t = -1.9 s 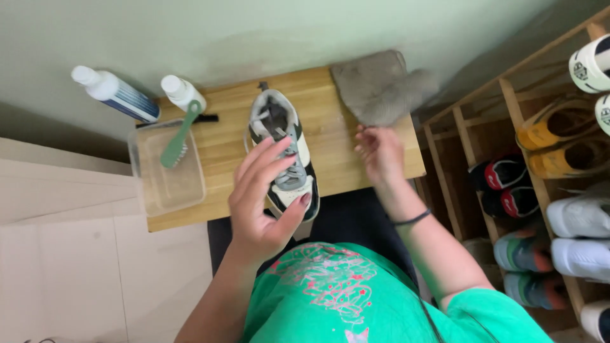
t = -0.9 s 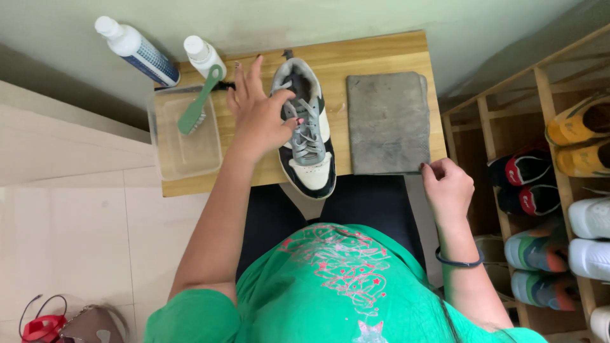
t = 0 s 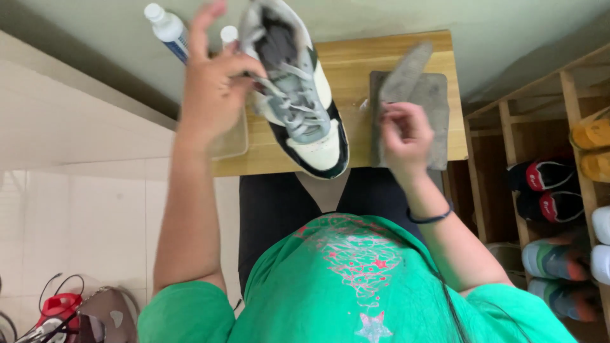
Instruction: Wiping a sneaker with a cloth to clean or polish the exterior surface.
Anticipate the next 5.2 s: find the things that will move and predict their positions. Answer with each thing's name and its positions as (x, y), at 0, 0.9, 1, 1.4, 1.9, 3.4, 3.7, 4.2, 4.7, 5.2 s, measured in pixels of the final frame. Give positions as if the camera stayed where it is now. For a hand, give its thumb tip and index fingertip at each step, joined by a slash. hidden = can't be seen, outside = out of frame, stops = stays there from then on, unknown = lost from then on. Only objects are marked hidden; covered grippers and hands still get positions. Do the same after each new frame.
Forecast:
black and white sneaker: (295, 93) (344, 122) (345, 120) (333, 113) (335, 110) (331, 117) (328, 113) (319, 113) stops
grey cleaning cloth: (412, 112) (380, 121) (381, 121) (382, 116) (379, 114) (368, 116) (362, 117) (361, 113) (359, 112) (356, 113)
left hand: (257, 72)/(270, 79) (321, 101)/(327, 100) (323, 101)/(331, 100) (306, 101)/(326, 87) (344, 90)/(340, 93) (335, 102)/(333, 101) (323, 95)/(316, 97) (305, 95)/(302, 91) (304, 95)/(303, 92) (301, 93)/(298, 100)
right hand: (388, 117)/(388, 110) (424, 113)/(443, 111) (425, 115)/(448, 120) (429, 100)/(435, 98) (396, 76)/(396, 80) (370, 109)/(354, 97) (353, 80)/(346, 63) (370, 69)/(368, 52) (357, 117)/(337, 107) (348, 78)/(334, 60)

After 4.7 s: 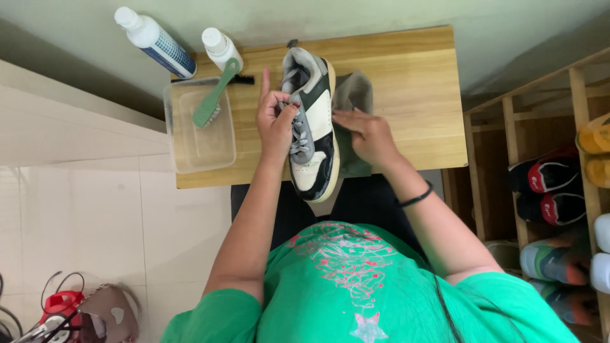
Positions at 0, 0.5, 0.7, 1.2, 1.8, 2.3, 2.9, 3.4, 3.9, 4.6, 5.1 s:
grey cleaning cloth: (354, 120) (350, 119) (351, 117) (351, 121) (351, 120) (346, 122) (339, 125) (343, 125) (349, 128) (349, 133) (342, 126)
left hand: (295, 105)/(293, 101) (291, 103)/(287, 110) (290, 105)/(289, 102) (291, 106)/(290, 104) (288, 108)/(286, 105) (284, 105)/(283, 111) (281, 104)/(280, 109) (279, 108)/(278, 115) (276, 108)/(275, 112) (283, 108)/(283, 113) (283, 106)/(281, 110)
right hand: (352, 126)/(330, 116) (341, 83)/(326, 65) (339, 105)/(325, 90) (340, 76)/(325, 60) (370, 93)/(368, 75) (339, 133)/(325, 121) (334, 144)/(330, 140) (331, 114)/(322, 96) (375, 97)/(380, 74) (368, 121)/(377, 89) (334, 131)/(334, 114)

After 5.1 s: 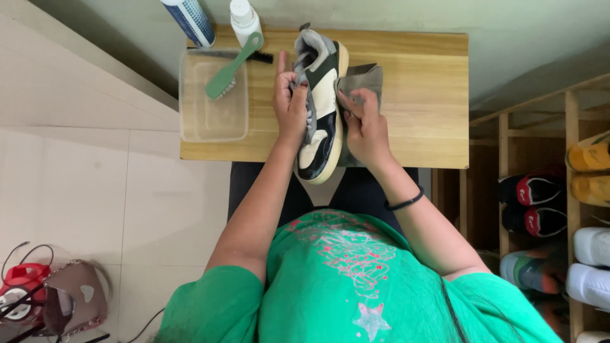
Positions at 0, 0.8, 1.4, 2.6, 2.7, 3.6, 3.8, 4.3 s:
black and white sneaker: (320, 105) (319, 106) (316, 105) (323, 105) (324, 106) (331, 103) (329, 93) (330, 95)
grey cleaning cloth: (359, 110) (359, 112) (362, 117) (353, 116) (353, 122) (363, 125) (390, 116) (377, 117)
left hand: (304, 82)/(301, 86) (302, 82)/(301, 85) (296, 83)/(296, 85) (302, 83)/(303, 82) (307, 82)/(306, 81) (323, 76)/(322, 73) (325, 68)/(323, 66) (327, 76)/(328, 73)
right hand: (350, 114)/(354, 96) (356, 91)/(349, 79) (389, 101)/(392, 86) (347, 150)/(332, 141) (363, 154)/(342, 146) (381, 158)/(383, 133) (443, 111)/(464, 88) (359, 135)/(359, 113)

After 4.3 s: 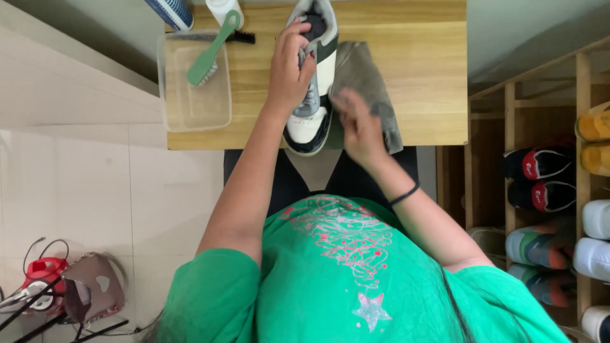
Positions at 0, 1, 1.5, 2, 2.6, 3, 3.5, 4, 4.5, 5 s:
black and white sneaker: (313, 74) (317, 75) (303, 71) (303, 70) (306, 67) (316, 73) (319, 70) (319, 70) (318, 72) (325, 79)
grey cleaning cloth: (364, 95) (365, 102) (352, 101) (353, 99) (385, 92) (385, 95) (384, 92) (385, 93) (389, 94) (390, 94)
left hand: (308, 54)/(308, 51) (313, 49)/(312, 48) (287, 42)/(285, 46) (288, 42)/(287, 45) (294, 43)/(292, 45) (320, 52)/(319, 50) (315, 61)/(314, 57) (323, 55)/(324, 46) (328, 44)/(329, 43) (346, 58)/(340, 69)
right hand: (346, 116)/(344, 93) (362, 143)/(362, 122) (343, 149)/(329, 133) (330, 117)/(328, 95) (463, 67)/(471, 43) (448, 60)/(455, 57) (452, 52)/(455, 55) (460, 64)/(455, 79) (383, 90)/(406, 49) (382, 96)/(390, 86)

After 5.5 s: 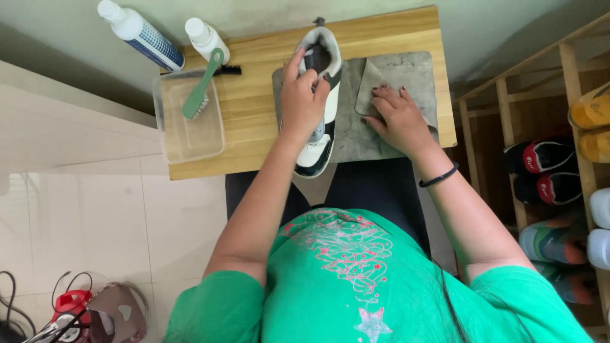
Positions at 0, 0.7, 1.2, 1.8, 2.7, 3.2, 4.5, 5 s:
black and white sneaker: (314, 102) (325, 110) (326, 108) (324, 108) (325, 106) (325, 106) (319, 105) (314, 104)
left hand: (323, 79)/(313, 96) (332, 87)/(327, 99) (332, 86)/(327, 100) (329, 88)/(327, 99) (326, 94)/(330, 101) (339, 90)/(328, 102) (320, 85)/(312, 102) (303, 84)/(302, 101)
right hand: (367, 119)/(374, 105) (380, 56)/(376, 64) (363, 113)/(361, 114) (348, 102)/(340, 96) (391, 82)/(390, 91) (416, 94)/(418, 103) (350, 136)/(346, 130) (382, 119)/(382, 110)

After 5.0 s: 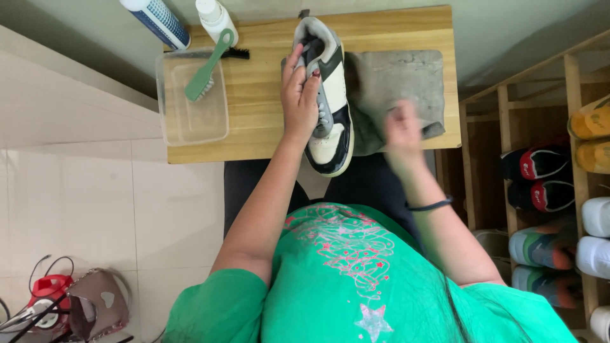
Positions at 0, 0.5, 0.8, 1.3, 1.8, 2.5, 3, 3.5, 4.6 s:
black and white sneaker: (324, 95) (323, 97) (321, 97) (321, 97) (312, 93) (310, 88) (319, 88) (317, 91) (325, 88)
left hand: (315, 74)/(312, 91) (312, 74)/(310, 90) (312, 75)/(311, 89) (306, 75)/(315, 75) (286, 70)/(287, 48) (282, 72)/(290, 66) (298, 65)/(301, 67) (293, 71)/(298, 68) (313, 62)/(316, 70)
right hand: (390, 116)/(390, 107) (359, 143)/(355, 136) (351, 132)/(341, 123) (421, 103)/(423, 104) (355, 146)/(349, 148) (348, 126)/(332, 112) (379, 44)/(376, 49) (350, 109)/(342, 115) (406, 119)/(413, 127)

